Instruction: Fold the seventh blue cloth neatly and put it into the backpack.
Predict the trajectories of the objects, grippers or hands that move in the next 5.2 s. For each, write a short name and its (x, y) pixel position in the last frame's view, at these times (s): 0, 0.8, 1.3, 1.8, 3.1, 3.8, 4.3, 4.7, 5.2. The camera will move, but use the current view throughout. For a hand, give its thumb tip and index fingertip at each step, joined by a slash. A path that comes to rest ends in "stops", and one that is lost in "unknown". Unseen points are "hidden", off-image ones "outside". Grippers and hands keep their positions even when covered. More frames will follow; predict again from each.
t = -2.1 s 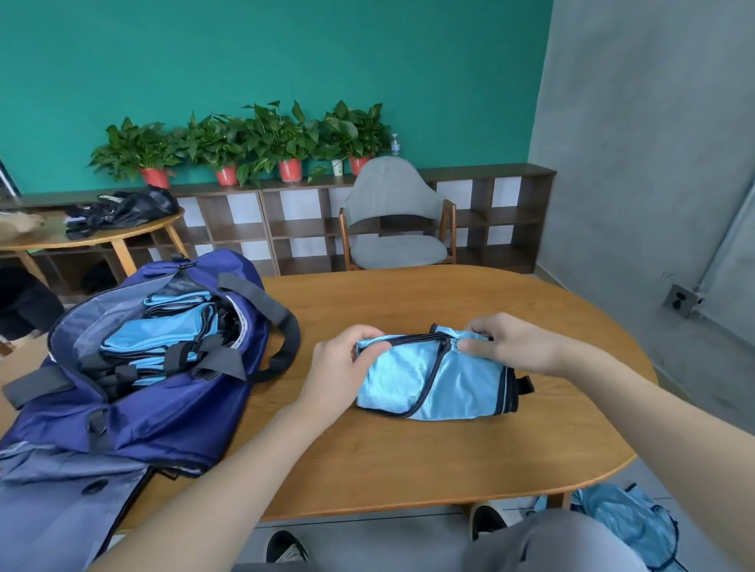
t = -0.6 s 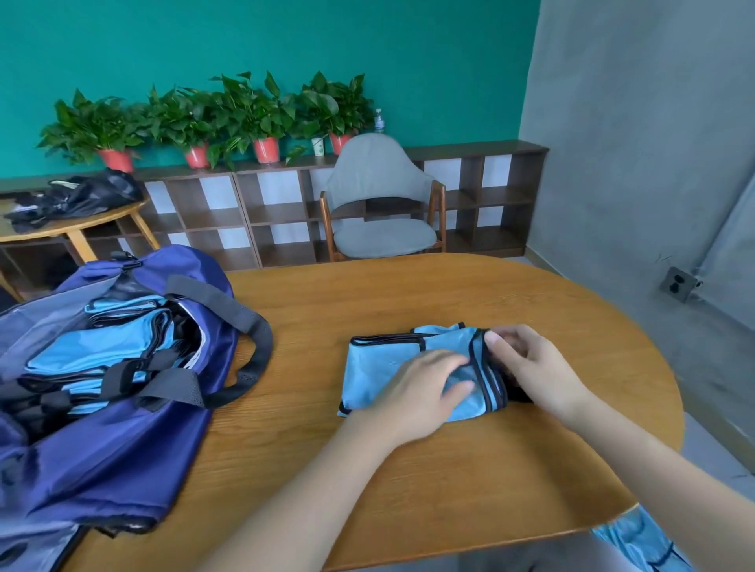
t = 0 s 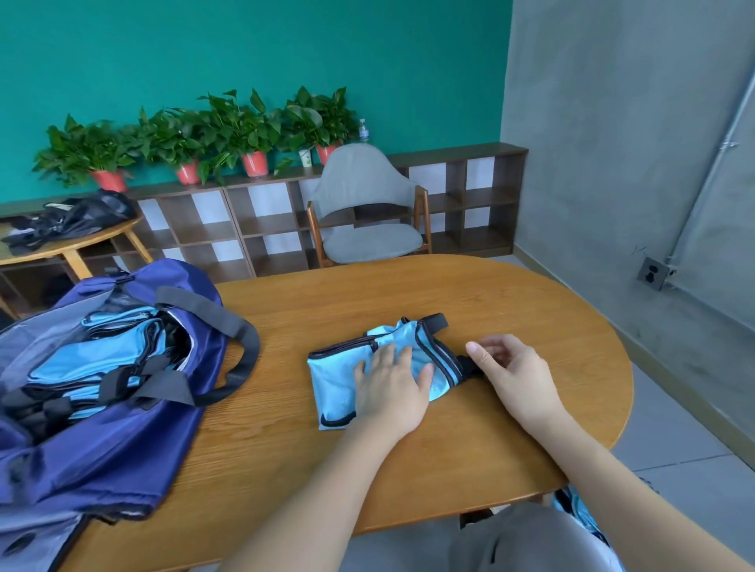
light blue cloth with black trim: (383, 368) (393, 371) (383, 367) (383, 356) (385, 389) (381, 378) (372, 372) (383, 368) (378, 384)
left hand: (427, 363)/(406, 347) (367, 354)/(377, 349) (367, 395)/(381, 395) (370, 408)/(366, 387) (342, 361)/(336, 384) (363, 377)/(370, 384) (363, 386)/(372, 382) (384, 395)/(390, 375) (354, 360)/(355, 348)
right hand: (469, 347)/(477, 345) (411, 356)/(414, 335) (387, 423)/(392, 414) (401, 393)/(406, 393) (416, 367)/(427, 362) (427, 359)/(441, 347) (401, 380)/(409, 365) (407, 383)/(433, 382) (407, 382)/(411, 372)

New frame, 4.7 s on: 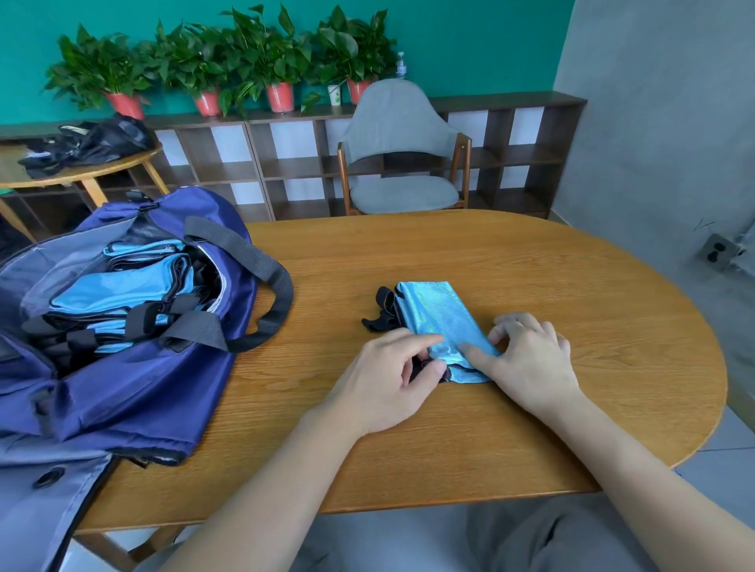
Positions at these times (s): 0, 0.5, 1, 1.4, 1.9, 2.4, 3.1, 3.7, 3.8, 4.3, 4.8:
light blue cloth with black trim: (436, 330) (435, 347) (448, 352) (419, 337) (166, 297) (119, 217) (167, 229) (153, 232) (169, 235) (159, 234) (166, 239)
purple duffel backpack: (118, 330) (118, 330) (118, 330) (118, 330) (118, 330) (118, 330) (118, 330) (88, 315) (64, 301) (114, 293) (70, 261)
left hand: (442, 361)/(447, 338) (410, 318)/(412, 305) (423, 347)/(432, 342) (402, 345)/(409, 322) (120, 320)/(103, 296) (85, 242)/(90, 214) (148, 256)/(160, 242) (136, 266)/(162, 250) (144, 268)/(169, 248) (152, 253)/(146, 230) (85, 234)/(106, 169)
right hand: (461, 349)/(488, 350) (467, 348)/(472, 337) (483, 334)/(484, 299) (461, 352)/(458, 343) (211, 308)/(208, 285) (150, 226)/(147, 211) (167, 237)/(194, 252) (109, 189)/(168, 195) (98, 177)/(140, 189) (86, 177)/(119, 164) (93, 181)/(149, 148)

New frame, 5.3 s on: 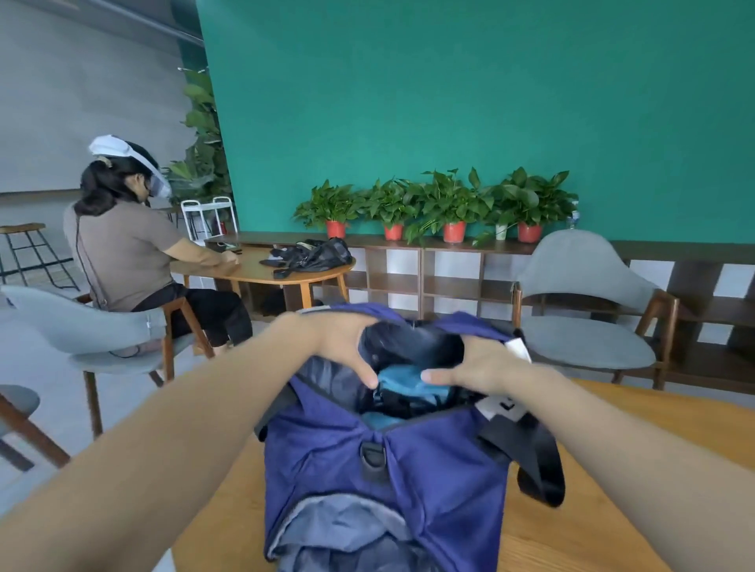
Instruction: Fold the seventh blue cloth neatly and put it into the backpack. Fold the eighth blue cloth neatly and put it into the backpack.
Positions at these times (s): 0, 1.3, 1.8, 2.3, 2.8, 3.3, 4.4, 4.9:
purple duffel backpack: (387, 436) (422, 462) stops
left hand: (375, 384)/(393, 327) outside outside outside outside outside unknown
right hand: (419, 384)/(439, 346) outside unknown

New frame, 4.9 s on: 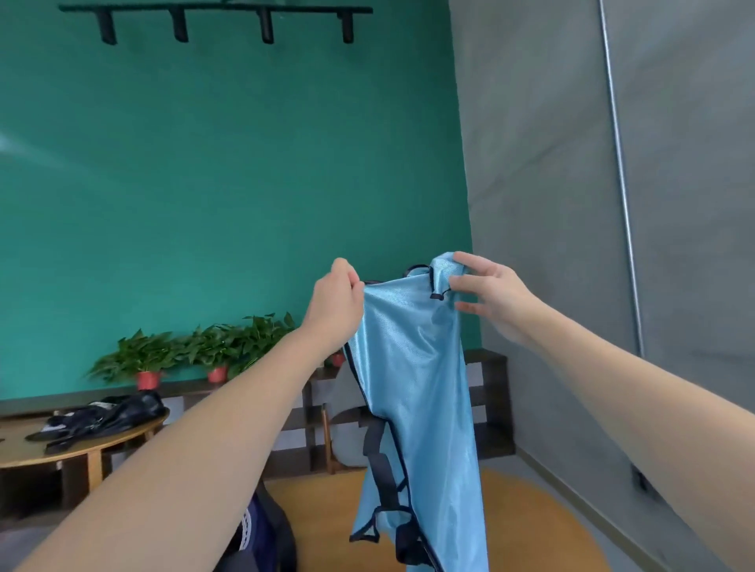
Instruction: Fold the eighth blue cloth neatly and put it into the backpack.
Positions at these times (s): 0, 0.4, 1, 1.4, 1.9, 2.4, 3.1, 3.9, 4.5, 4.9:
light blue cloth with black trim: (422, 407) (399, 485) outside outside outside (386, 553) (380, 547) (374, 560) (394, 561) (404, 558)
left hand: (352, 280)/(353, 288) (355, 376)/(355, 377) (370, 533)/(374, 524) (342, 535)/(352, 517) (378, 561)/(378, 550) (322, 510)/(325, 511) (321, 506)/(326, 499) outside/(400, 571) (351, 530)/(337, 512) (354, 538)/(355, 536)
right hand: (447, 282)/(450, 258) (411, 385)/(414, 365) (396, 554)/(392, 539) (388, 532)/(386, 524) (381, 566)/(388, 568) (410, 521)/(410, 518) (403, 524)/(404, 521) (377, 510)/(377, 505) (415, 497)/(414, 499) (442, 490)/(444, 485)

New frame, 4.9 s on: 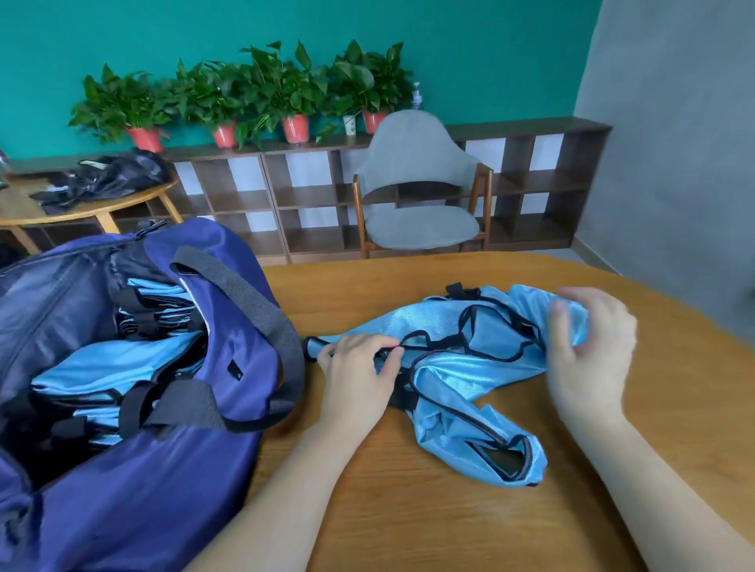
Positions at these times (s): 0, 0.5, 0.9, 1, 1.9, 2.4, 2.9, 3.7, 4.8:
light blue cloth with black trim: (460, 360) (467, 361) (475, 369) (491, 379) (496, 382) (517, 320) (589, 266) hidden (493, 403)
left hand: (398, 347)/(400, 343) (371, 326)/(377, 324) (445, 367)/(453, 359) (470, 391)/(475, 384) (401, 335)/(407, 337) (386, 178)/(371, 186) outside unknown
right hand: (562, 303)/(561, 293) (508, 331)/(511, 330) (495, 321)/(494, 305) (469, 339)/(458, 340) (458, 350)/(459, 341) (663, 102)/(657, 112) unknown

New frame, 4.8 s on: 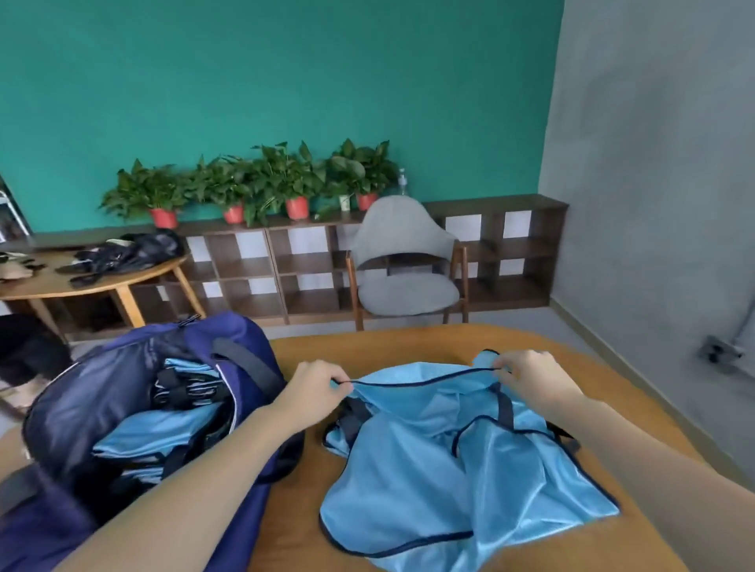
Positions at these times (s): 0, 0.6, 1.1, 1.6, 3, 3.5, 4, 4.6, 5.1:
light blue cloth with black trim: (454, 460) (456, 472) (448, 478) (456, 499) (479, 492) (476, 513) (495, 525) (494, 550) (487, 518)
left hand: (349, 385)/(349, 394) (423, 565)/(417, 545) (387, 542)/(385, 528) (365, 460)/(371, 457) (332, 467)/(339, 461) (319, 532)/(337, 528) (301, 546)/(323, 549) outside (461, 547)/(438, 482)
right hand: (499, 370)/(493, 373) (447, 520)/(435, 513) (485, 510)/(487, 506) (458, 567)/(462, 510) (620, 470)/(638, 482) (650, 548)/(646, 547) outside outside (480, 543)/(482, 475)

